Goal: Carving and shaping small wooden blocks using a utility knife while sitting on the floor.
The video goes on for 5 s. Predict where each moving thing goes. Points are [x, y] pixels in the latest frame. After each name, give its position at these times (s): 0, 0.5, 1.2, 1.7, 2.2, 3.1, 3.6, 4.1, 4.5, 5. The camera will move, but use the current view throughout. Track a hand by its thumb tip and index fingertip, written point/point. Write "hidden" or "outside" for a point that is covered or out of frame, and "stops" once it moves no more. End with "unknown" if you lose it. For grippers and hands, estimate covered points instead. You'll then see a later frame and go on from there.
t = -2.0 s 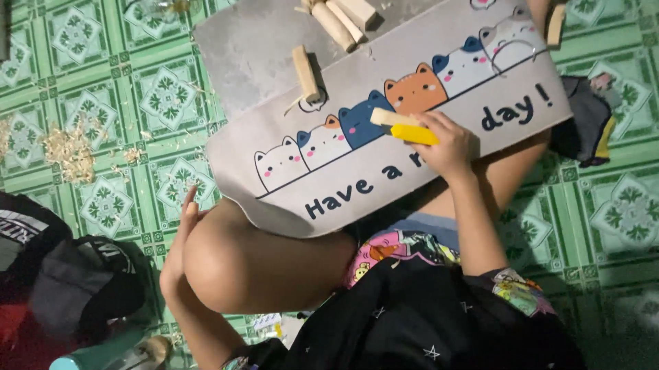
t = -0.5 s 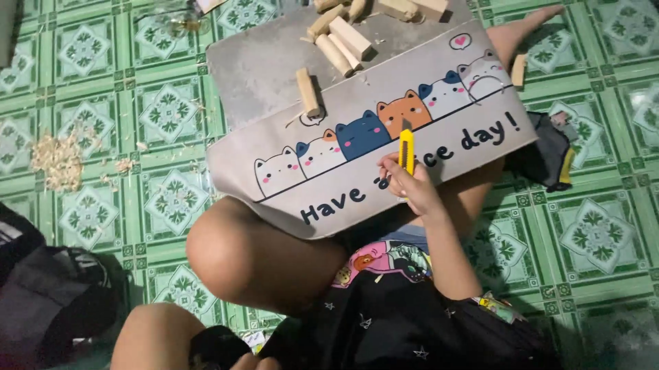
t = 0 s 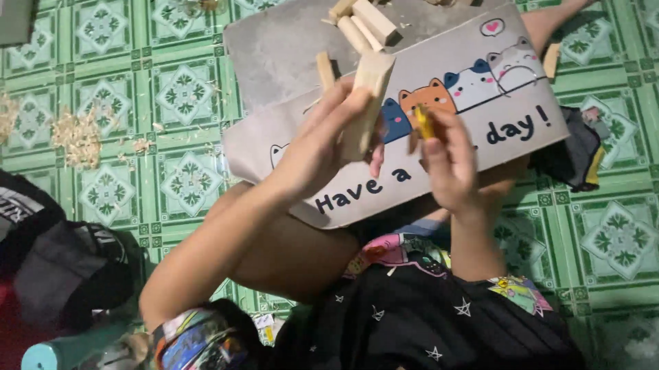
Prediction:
yellow utility knife: [425, 123] [397, 183] [482, 103] [397, 178] [390, 190] [403, 188] [451, 160] [437, 167] [411, 200] [475, 151]
pale whittled wooden block: [366, 106] [372, 145] [394, 169] [374, 142] [378, 141] [393, 141] [402, 167] [402, 164] [400, 153] [420, 194]
left hand: [363, 96]/[381, 94] [356, 117]/[402, 98] [372, 153]/[413, 127] [358, 124]/[391, 97] [356, 129]/[388, 102] [372, 149]/[396, 120] [376, 163]/[408, 131] [381, 169]/[399, 133] [375, 154]/[404, 127] [391, 193]/[421, 158]
right hand: [430, 143]/[418, 117] [386, 198]/[400, 170] [475, 105]/[500, 95] [391, 193]/[395, 167] [389, 206]/[393, 178] [399, 204]/[401, 171] [446, 177]/[449, 144] [443, 175]/[476, 162] [402, 216]/[406, 180] [462, 161]/[472, 136]

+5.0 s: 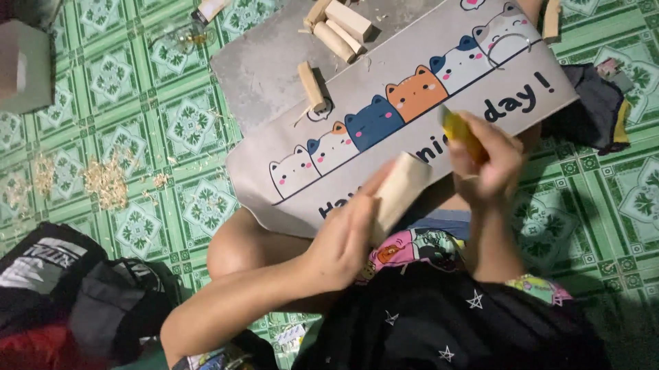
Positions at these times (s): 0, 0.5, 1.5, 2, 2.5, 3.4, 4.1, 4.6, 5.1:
yellow utility knife: [462, 137] [395, 205] [395, 208] [397, 211] [397, 218] [466, 155] [399, 216] [417, 205] [393, 213]
pale whittled wooden block: [397, 194] [373, 157] [381, 170] [381, 177] [378, 181] [378, 192] [369, 170] [380, 177] [375, 176]
left hand: [366, 199]/[397, 157] [348, 167]/[370, 122] [349, 160]/[389, 131] [362, 167]/[394, 140] [365, 173]/[395, 130] [354, 190]/[381, 140] [360, 157]/[391, 124] [356, 153]/[402, 155] [360, 151]/[403, 148]
right hand: [449, 149]/[458, 121] [396, 218]/[396, 185] [407, 223]/[407, 196] [401, 227]/[401, 198] [398, 233]/[401, 200] [463, 165]/[458, 144] [401, 235]/[396, 195] [416, 224]/[404, 191] [389, 229]/[397, 198]

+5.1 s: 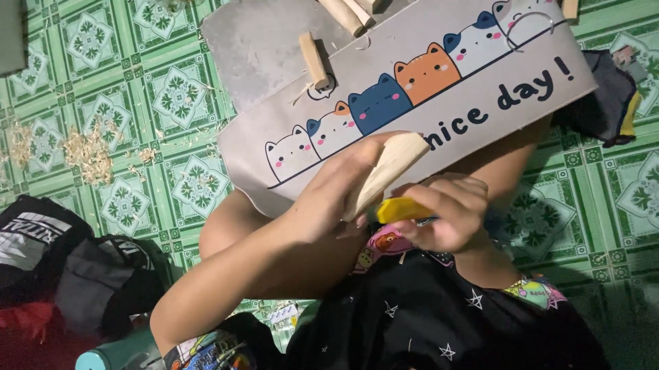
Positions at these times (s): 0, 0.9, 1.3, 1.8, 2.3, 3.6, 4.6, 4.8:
yellow utility knife: [401, 210] [522, 107] [427, 188] [427, 168] [548, 42] [413, 164] [381, 191] [381, 186]
pale whittled wooden block: [386, 173] [408, 210] [389, 180] [379, 171] [405, 212] [362, 164] [352, 172] [353, 166]
left hand: [373, 146]/[417, 141] [387, 196]/[429, 179] [380, 173]/[413, 153] [369, 168]/[400, 139] [395, 209]/[426, 194] [399, 186]/[405, 139] [330, 146]/[368, 173] [331, 139]/[373, 162]
right hand: [396, 226]/[404, 192] [513, 121]/[505, 113] [420, 203]/[438, 180] [419, 192]/[424, 142] [546, 60]/[527, 79] [403, 180]/[418, 147] [377, 205]/[382, 173] [376, 202]/[385, 170]

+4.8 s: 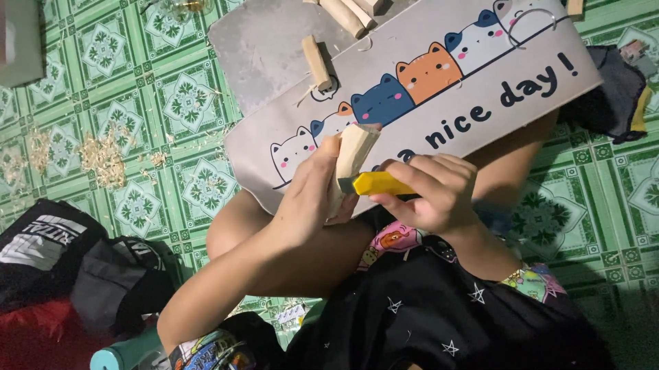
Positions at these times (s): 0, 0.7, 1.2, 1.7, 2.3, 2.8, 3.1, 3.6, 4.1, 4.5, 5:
yellow utility knife: [379, 184] [528, 66] [488, 174] [519, 153] [409, 180] [406, 175] [411, 176] [408, 162] [447, 144] [403, 157] [411, 143]
pale whittled wooden block: [349, 164] [365, 197] [352, 170] [359, 169] [363, 163] [365, 159] [371, 159] [366, 153] [352, 152] [364, 146] [366, 137]
left hand: [327, 138]/[370, 161] [345, 179]/[390, 168] [334, 145]/[374, 160] [336, 148]/[380, 147] [348, 134]/[377, 181] [341, 131]/[370, 186] [344, 140]/[369, 190] [336, 133]/[366, 183] [329, 124]/[369, 161] [341, 126]/[367, 162] [342, 127]/[367, 156]
right hand: [374, 200]/[383, 168] [524, 84]/[511, 94] [475, 169]/[476, 163] [497, 156]/[508, 139] [398, 203]/[404, 159] [389, 191]/[410, 160] [394, 195]/[417, 160] [393, 181]/[412, 143] [427, 154]/[435, 138] [389, 171]/[401, 142] [395, 156]/[407, 124]

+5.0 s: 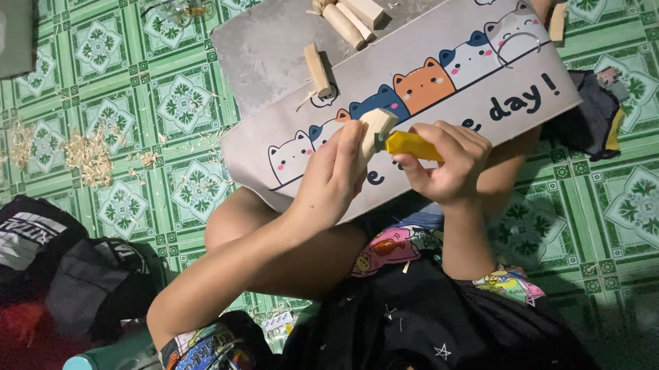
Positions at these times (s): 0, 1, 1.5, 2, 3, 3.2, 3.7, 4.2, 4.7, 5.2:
yellow utility knife: [412, 146] [397, 168] [400, 160] [539, 57] [415, 165] [421, 161] [425, 156] [521, 103] [410, 183] [411, 177]
pale whittled wooden block: [372, 137] [370, 140] [373, 138] [382, 192] [379, 152] [381, 154] [381, 152] [366, 168] [379, 161] [386, 156]
left hand: [350, 126]/[371, 156] [350, 124]/[381, 145] [360, 136]/[375, 121] [365, 175]/[394, 169] [361, 142]/[376, 172] [365, 147]/[380, 173] [365, 143]/[379, 173] [354, 153]/[363, 191] [361, 148]/[382, 170] [365, 149]/[383, 175]
right hand: [397, 157]/[408, 128] [386, 176]/[396, 155] [390, 174]/[401, 145] [535, 75]/[526, 77] [402, 182]/[415, 149] [409, 180]/[419, 145] [410, 173]/[423, 140] [521, 116]/[510, 118] [398, 197]/[410, 174] [400, 193]/[417, 170]

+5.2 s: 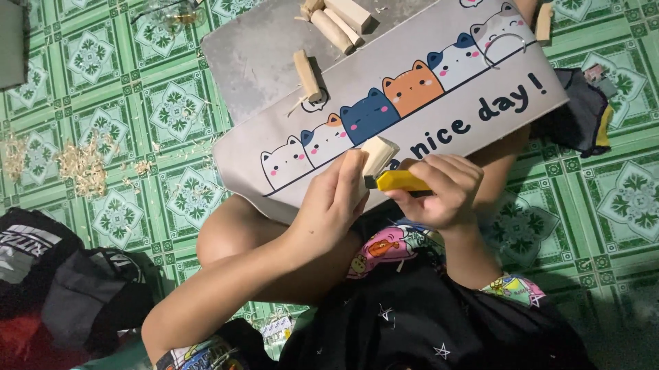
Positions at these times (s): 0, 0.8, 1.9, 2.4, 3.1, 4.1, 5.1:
yellow utility knife: [399, 181] [449, 135] [490, 33] [400, 148] [408, 144] [405, 149] [388, 105]
pale whittled wooden block: [374, 160] [356, 148] [357, 137] [353, 139] [367, 138] [368, 135] [345, 98]
left hand: [353, 155]/[372, 179] [335, 124]/[373, 149] [344, 158]/[347, 142] [340, 117]/[366, 144] [346, 128]/[368, 139] [355, 124]/[366, 155] [329, 92]/[349, 114]
right hand: [389, 197]/[406, 174] [437, 136]/[441, 138] [489, 48]/[479, 66] [383, 151]/[392, 143] [395, 148]/[409, 133] [387, 159]/[404, 137] [369, 108]/[380, 96]

